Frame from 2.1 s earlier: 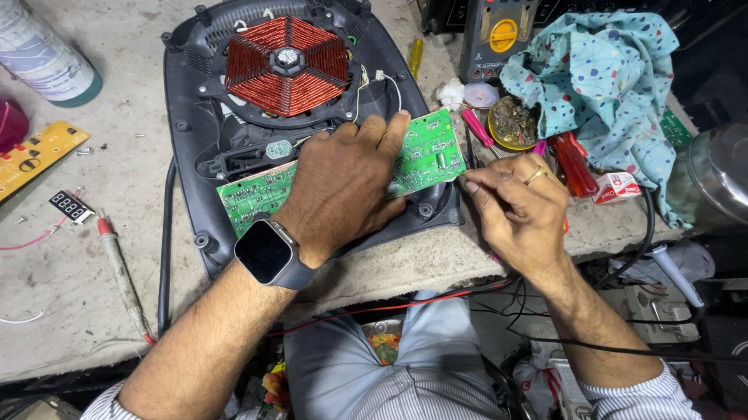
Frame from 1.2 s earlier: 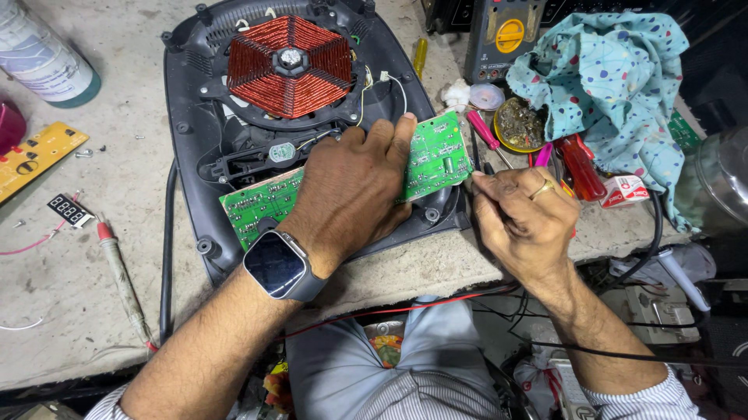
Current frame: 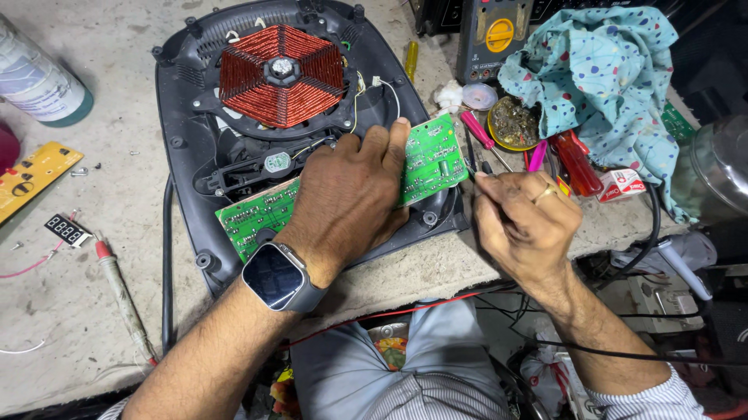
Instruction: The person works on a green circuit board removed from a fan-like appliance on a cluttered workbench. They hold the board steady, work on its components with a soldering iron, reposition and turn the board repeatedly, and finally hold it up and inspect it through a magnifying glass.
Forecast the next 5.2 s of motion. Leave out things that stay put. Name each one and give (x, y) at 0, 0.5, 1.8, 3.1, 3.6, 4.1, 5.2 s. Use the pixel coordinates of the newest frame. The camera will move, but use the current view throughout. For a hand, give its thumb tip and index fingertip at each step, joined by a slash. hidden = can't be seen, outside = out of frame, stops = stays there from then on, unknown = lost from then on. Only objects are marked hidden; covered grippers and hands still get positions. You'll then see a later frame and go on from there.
right hand: (481, 191)/(481, 177) (485, 185)/(483, 172) (489, 183)/(485, 177) (482, 176)/(479, 169) (483, 176)/(477, 168) (489, 177)/(479, 173) (485, 183)/(479, 177)

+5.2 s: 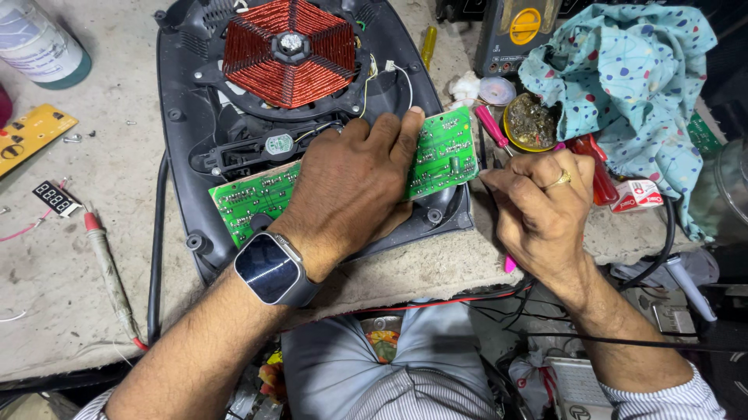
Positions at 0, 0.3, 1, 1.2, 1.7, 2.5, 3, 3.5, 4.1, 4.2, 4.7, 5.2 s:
thin metal hand tool: (485, 178) (485, 180) (477, 143) (477, 145) (475, 123) (472, 110) (474, 108) (487, 100) (471, 114) (470, 115) (471, 113) (478, 125)
left hand: (403, 211)/(410, 109) (403, 213)/(410, 110) (402, 218)/(410, 112) (402, 218)/(409, 111) (404, 217)/(413, 110) (404, 213)/(415, 111) (405, 210)/(413, 111) (410, 195)/(424, 117) (405, 212)/(418, 117) stops
right hand: (494, 182)/(489, 176) (495, 183)/(489, 177) (499, 153)/(481, 142) (499, 153)/(481, 144) (497, 138)/(483, 129) (494, 119)/(479, 115) (490, 117)/(482, 117) (504, 111)/(490, 104) (488, 117)/(476, 111) (490, 119)/(474, 114) (491, 117)/(475, 119) (501, 124)/(481, 122)

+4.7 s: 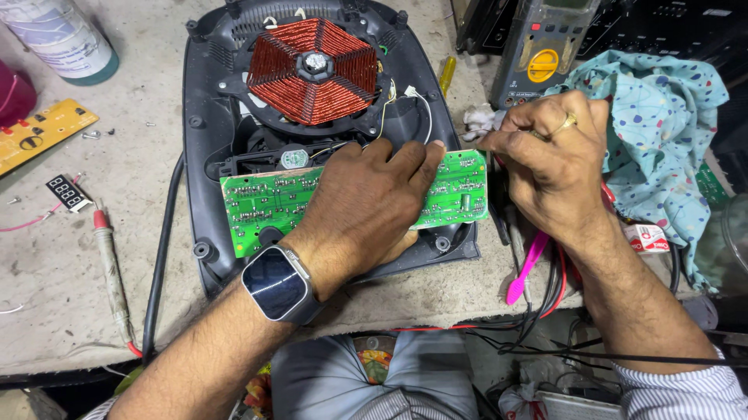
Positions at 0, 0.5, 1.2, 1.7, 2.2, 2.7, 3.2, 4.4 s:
thin metal hand tool: (484, 144) (491, 156) (491, 161) (491, 155) (491, 167) (489, 175) (515, 172) (455, 175)
right hand: (503, 148)/(488, 149) (513, 157)/(494, 153) (513, 168)/(494, 159) (511, 164)/(498, 161) (510, 175)/(496, 168) (509, 185)/(496, 176) (517, 180)/(531, 163) (478, 188)/(459, 176)

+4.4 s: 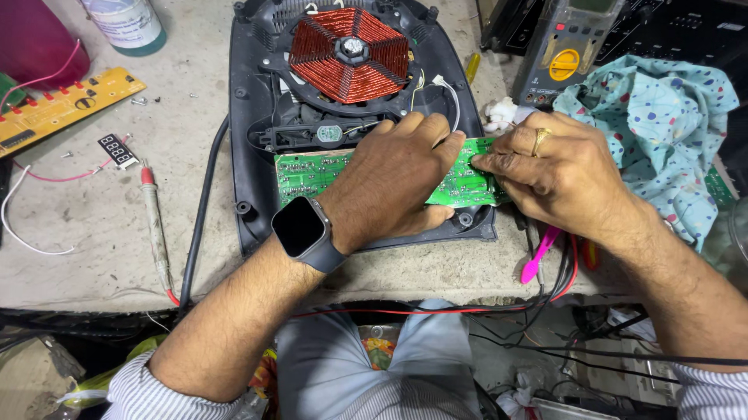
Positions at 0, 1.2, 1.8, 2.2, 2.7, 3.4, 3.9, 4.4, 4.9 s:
right hand: (496, 177)/(479, 164) (510, 187)/(478, 172) (504, 180)/(480, 164) (505, 182)/(482, 167) (508, 186)/(482, 173) (503, 180)/(479, 163) stops

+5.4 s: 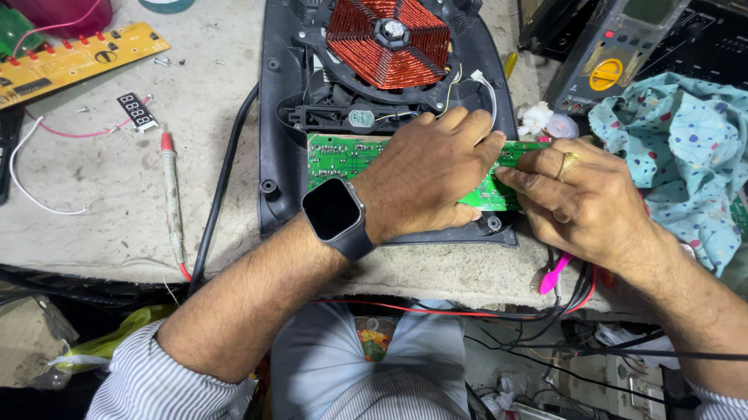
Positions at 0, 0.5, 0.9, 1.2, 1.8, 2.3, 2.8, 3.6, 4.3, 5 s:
long green circuit board: (425, 174) (426, 174) (426, 174) (426, 174) (427, 173) (427, 172) (433, 169) (432, 177) (451, 179) (446, 175)
thin metal hand tool: (499, 174) (499, 167) (491, 176) (494, 171) (496, 168) (491, 172) (511, 156) (506, 167) (555, 182) (564, 170)
left hand: (470, 219)/(494, 140) (473, 219)/(503, 133) (475, 219)/(518, 87) (472, 217)/(518, 85) (473, 216)/(523, 82) (476, 215)/(522, 83) (477, 230)/(506, 71) (381, 220)/(385, 129) (397, 214)/(407, 137) (362, 157)/(368, 128)
right hand: (521, 193)/(503, 173) (525, 189)/(502, 168) (513, 198)/(492, 176) (509, 192)/(493, 169) (510, 186)/(496, 167) (512, 193)/(492, 170) (519, 165)/(514, 152) (509, 172)/(512, 169) (529, 164)/(539, 161) (546, 159)/(554, 159)

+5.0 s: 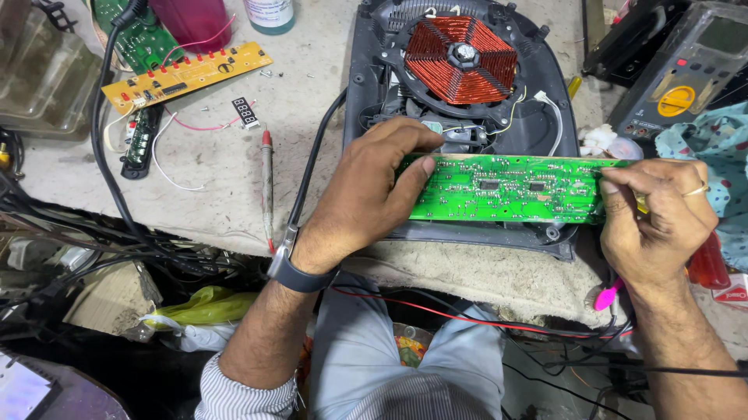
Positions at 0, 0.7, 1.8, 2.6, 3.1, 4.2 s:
thin metal hand tool: (625, 192) (628, 192) (487, 170) (481, 175) (479, 171) (482, 177)
left hand: (428, 163)/(435, 138) (434, 164)/(447, 152) (451, 192)/(462, 157) (451, 194)/(461, 157) (449, 195)/(458, 157) (447, 197)/(453, 156)
right hand: (606, 181)/(614, 180) (610, 183)/(615, 179) (519, 192)/(491, 168) (509, 192)/(485, 175) (503, 187)/(485, 170) (506, 192)/(488, 173)

